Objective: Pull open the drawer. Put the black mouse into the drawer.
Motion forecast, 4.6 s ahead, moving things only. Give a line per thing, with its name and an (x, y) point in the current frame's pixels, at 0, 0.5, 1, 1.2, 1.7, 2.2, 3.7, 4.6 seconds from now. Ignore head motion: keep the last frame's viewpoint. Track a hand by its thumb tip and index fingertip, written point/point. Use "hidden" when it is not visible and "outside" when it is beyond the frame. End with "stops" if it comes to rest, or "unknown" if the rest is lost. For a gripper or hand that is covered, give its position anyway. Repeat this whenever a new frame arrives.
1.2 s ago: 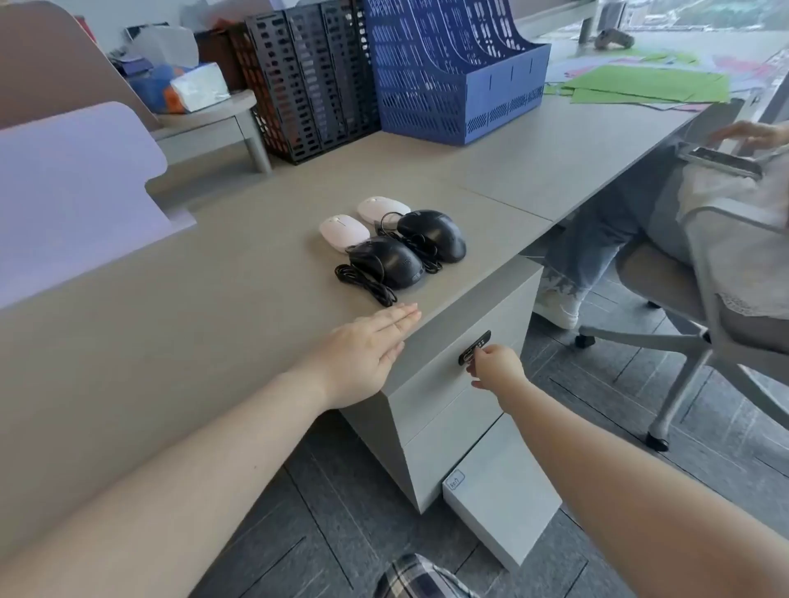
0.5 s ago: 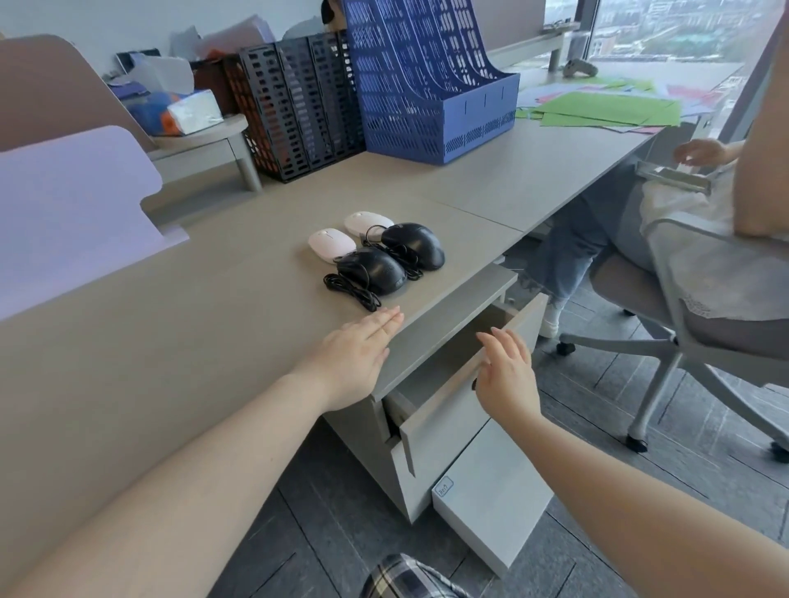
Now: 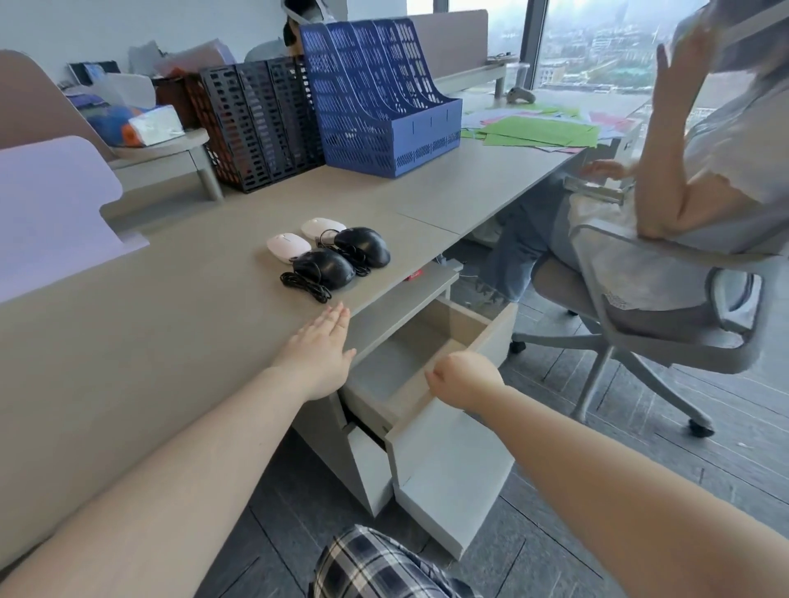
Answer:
beige cabinet drawer: (432, 376) (469, 411) (471, 424) stops
black wired mouse: (322, 269) (322, 269) (322, 269) (322, 269) (332, 266) (361, 284) (420, 390) (433, 399)
black wired mouse: (361, 247) (361, 247) (361, 247) (361, 247) (355, 243) (400, 272) (456, 371) (458, 375)
left hand: (353, 342)/(344, 300) (353, 346)/(342, 305) (353, 311)/(341, 305) (355, 297)/(315, 260) (351, 283)/(331, 251) (375, 311)/(366, 262) (444, 407)/(432, 383) (432, 372)/(423, 367)
right hand: (432, 368)/(449, 390) (529, 421)/(545, 441) (482, 371)/(497, 388) (424, 289)/(427, 294) (353, 256)/(363, 225) (397, 283)/(406, 256) (458, 385)/(461, 353) (460, 355)/(459, 354)

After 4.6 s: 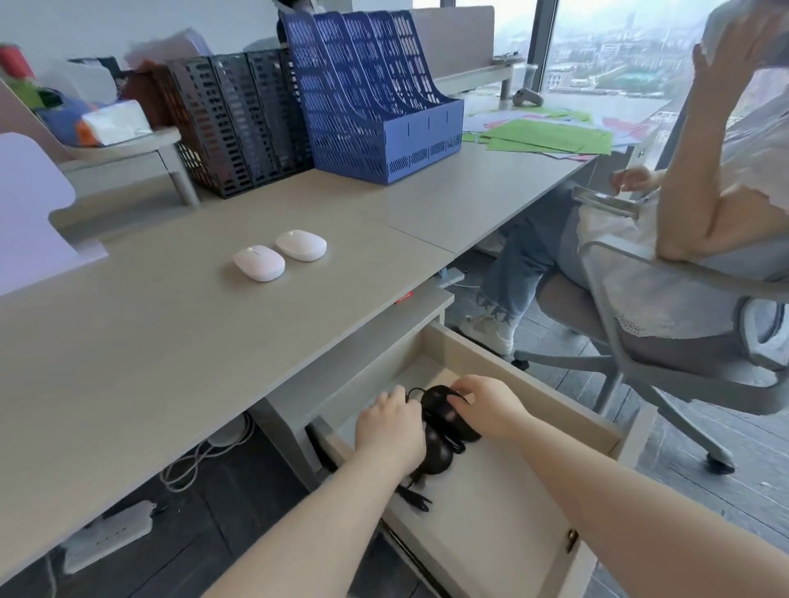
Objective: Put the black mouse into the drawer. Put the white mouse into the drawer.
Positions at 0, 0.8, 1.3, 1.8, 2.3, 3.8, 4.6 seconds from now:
white wireless mouse: (259, 263) (259, 263) (266, 259) (268, 282) (367, 355) (479, 502) (479, 515)
white wireless mouse: (301, 245) (301, 245) (295, 241) (314, 252) (411, 329) (490, 460) (508, 472)
left hand: (417, 416)/(409, 408) (298, 285)/(250, 251) (296, 262)/(249, 237) (305, 289)/(249, 254) (406, 362)/(341, 314) (522, 527)/(470, 467) (481, 405)/(459, 367)
right hand: (452, 395)/(451, 392) (320, 267)/(338, 232) (287, 251)/(302, 223) (309, 260)/(326, 231) (409, 345)/(417, 303) (500, 485)/(494, 443) (575, 454)/(576, 398)

